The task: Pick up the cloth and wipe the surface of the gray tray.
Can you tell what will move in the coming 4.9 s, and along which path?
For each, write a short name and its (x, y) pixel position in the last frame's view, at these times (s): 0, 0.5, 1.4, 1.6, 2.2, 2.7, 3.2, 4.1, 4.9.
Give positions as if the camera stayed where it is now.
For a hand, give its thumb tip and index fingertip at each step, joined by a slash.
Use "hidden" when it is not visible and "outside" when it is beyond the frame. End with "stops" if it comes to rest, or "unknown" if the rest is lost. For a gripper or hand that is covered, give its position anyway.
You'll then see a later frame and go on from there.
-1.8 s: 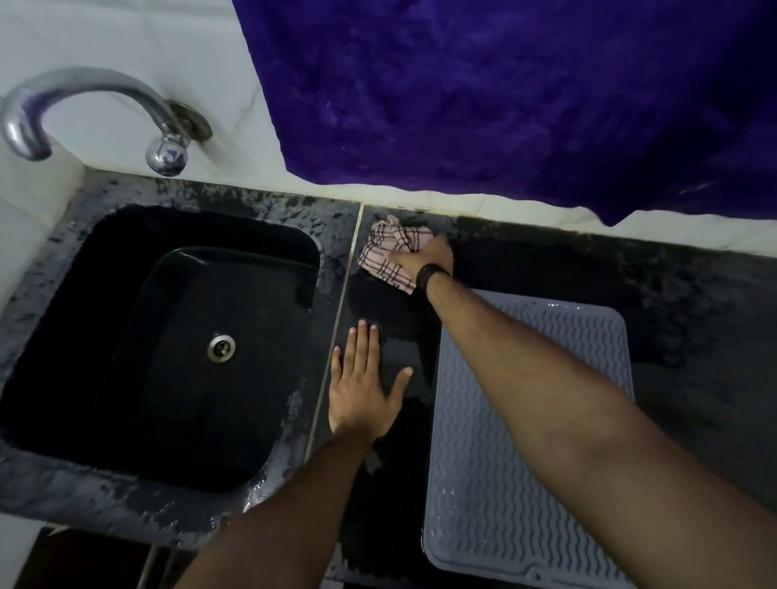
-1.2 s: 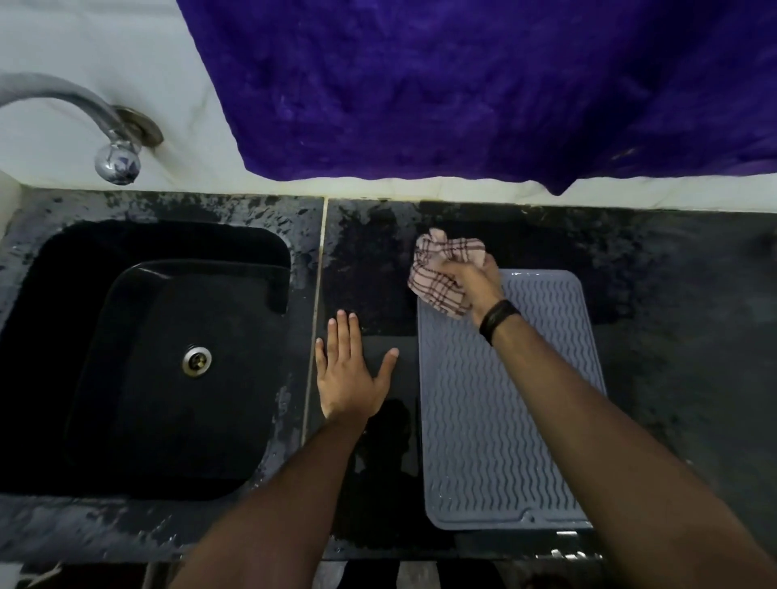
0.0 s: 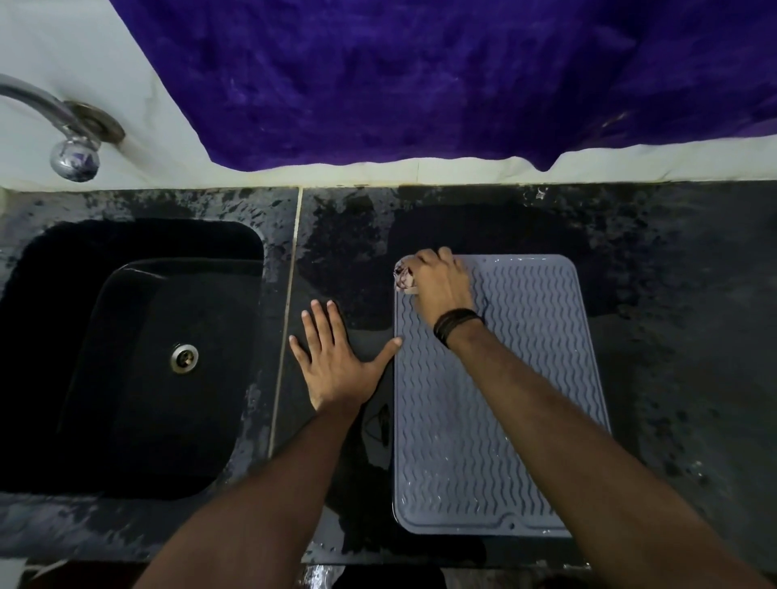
pink plaid cloth: (415, 276) (415, 289) (418, 284) (415, 298) (422, 279) (429, 302) (424, 272) (446, 273) (419, 284)
right hand: (426, 286)/(410, 257) (427, 301)/(416, 272) (427, 303)/(420, 269) (426, 304)/(416, 279) (433, 282)/(425, 259) (437, 310)/(430, 281) (440, 279)/(422, 249) (452, 281)/(448, 251) (430, 290)/(424, 259)

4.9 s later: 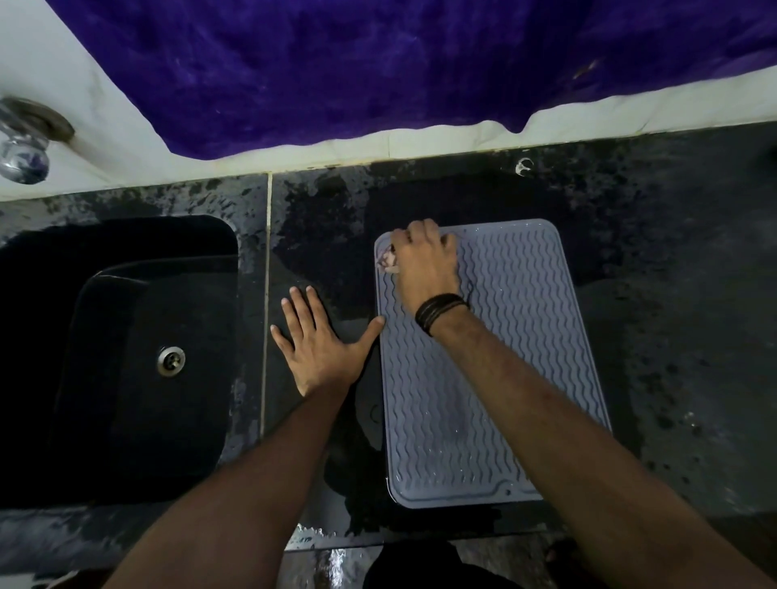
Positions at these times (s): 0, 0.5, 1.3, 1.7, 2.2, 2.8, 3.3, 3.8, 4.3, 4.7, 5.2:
pink plaid cloth: (397, 260) (411, 267) (406, 321) (437, 429) (435, 436) (412, 415) (415, 442) (425, 518) (416, 402) (458, 496) (423, 457)
left hand: (378, 315)/(303, 289) (386, 332)/(382, 293) (383, 331)/(380, 296) (385, 329)/(380, 296) (395, 337)/(378, 295) stops
right hand: (410, 265)/(401, 234) (419, 279)/(407, 246) (414, 319)/(403, 291) (444, 450)/(432, 406) (446, 449)/(434, 409) (423, 435)/(411, 388) (427, 450)/(412, 409) (433, 516)/(418, 475) (429, 425)/(419, 373) (474, 504)/(446, 458) (434, 470)/(418, 419)

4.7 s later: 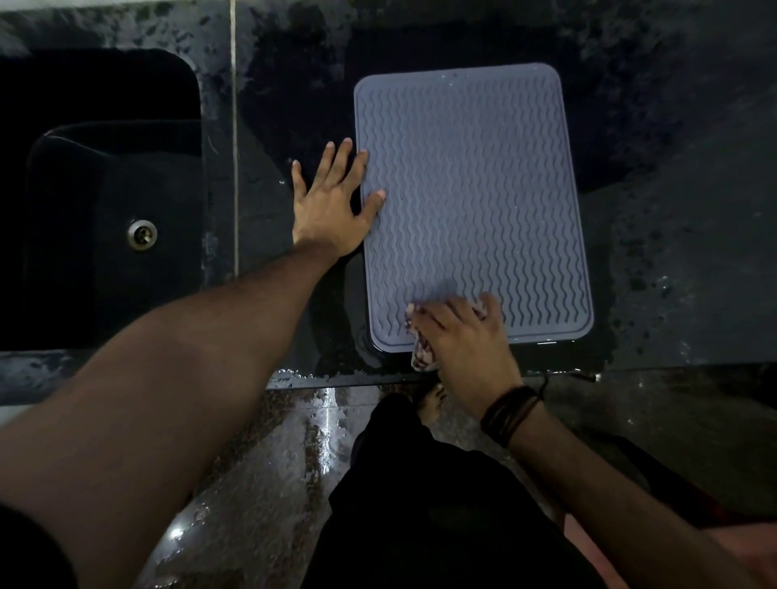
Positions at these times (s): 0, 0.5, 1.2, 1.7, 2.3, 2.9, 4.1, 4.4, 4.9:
pink plaid cloth: (430, 339) (399, 309) (388, 280) (425, 320) (423, 365) (406, 352) (411, 245) (439, 329) (400, 212)
right hand: (445, 344)/(421, 308) (408, 321)/(395, 272) (398, 294)/(381, 253) (440, 327)/(415, 298) (432, 368)/(409, 343) (412, 354)/(393, 326) (425, 271)/(412, 222) (454, 342)/(436, 299) (413, 224)/(405, 188)

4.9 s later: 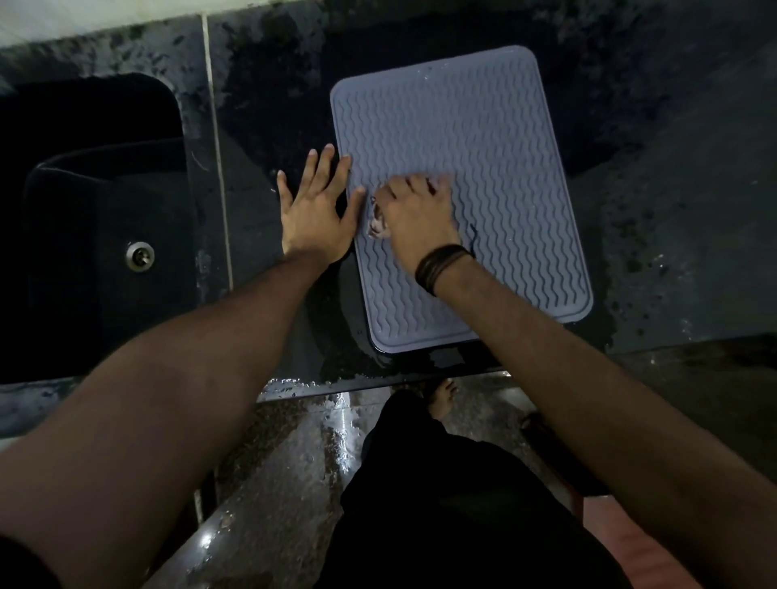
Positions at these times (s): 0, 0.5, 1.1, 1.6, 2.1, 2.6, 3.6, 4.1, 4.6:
pink plaid cloth: (387, 214) (434, 311) (415, 301) (367, 157) (377, 148) (412, 100) (378, 100) (400, 144) (398, 168)
right hand: (400, 225)/(389, 190) (444, 321)/(422, 287) (422, 305)/(402, 274) (374, 165)/(363, 132) (386, 156)/(369, 125) (425, 110)/(414, 77) (383, 110)/(374, 83) (408, 153)/(396, 118) (409, 180)/(389, 143)

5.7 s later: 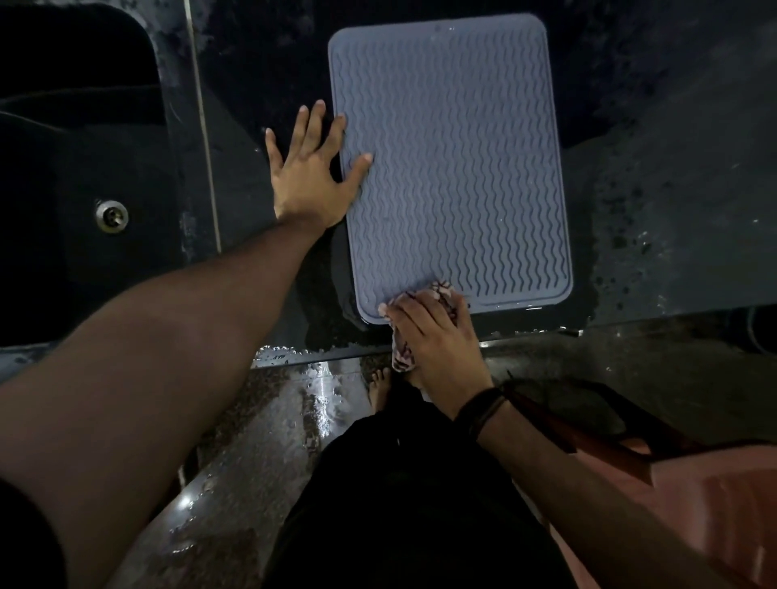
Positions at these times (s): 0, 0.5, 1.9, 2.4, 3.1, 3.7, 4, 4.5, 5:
pink plaid cloth: (414, 327) (380, 304) (426, 248) (432, 217) (434, 251) (417, 265) (399, 148) (448, 285) (404, 300)
right hand: (413, 349)/(392, 304) (387, 316)/(367, 279) (432, 262)/(417, 220) (441, 243)/(426, 188) (440, 269)/(427, 219) (426, 271)/(409, 240) (405, 173)/(392, 123) (452, 308)/(427, 273) (410, 316)/(388, 294)

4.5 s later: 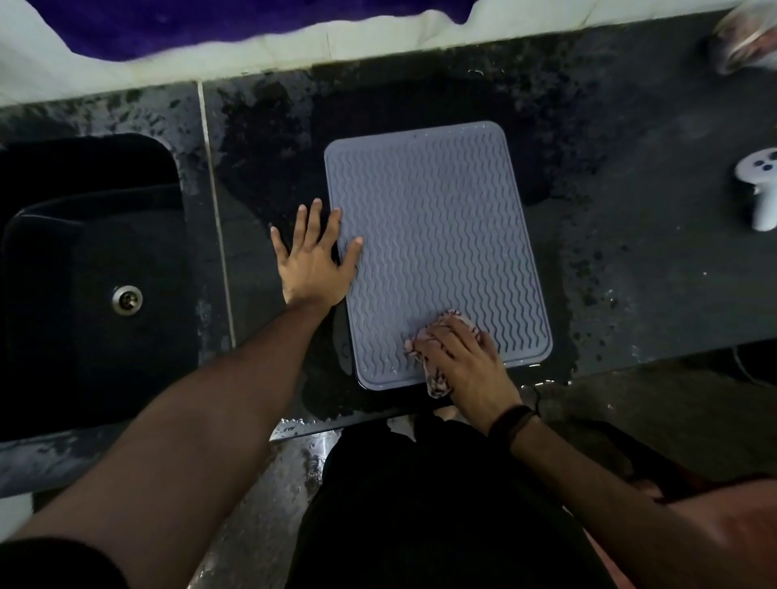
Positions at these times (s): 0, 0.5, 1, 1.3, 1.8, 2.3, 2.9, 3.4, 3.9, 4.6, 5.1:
pink plaid cloth: (441, 351) (402, 367) (380, 359) (418, 347) (438, 340) (418, 281) (369, 190) (342, 163) (416, 162) (419, 227) (421, 285)
right hand: (446, 371)/(421, 341) (408, 382)/(387, 362) (386, 371)/(366, 353) (427, 354)/(406, 326) (444, 348)/(424, 321) (426, 286)/(409, 260) (372, 191)/(351, 167) (352, 156)/(337, 141) (418, 167)/(412, 138) (420, 246)/(414, 198) (429, 312)/(420, 268)

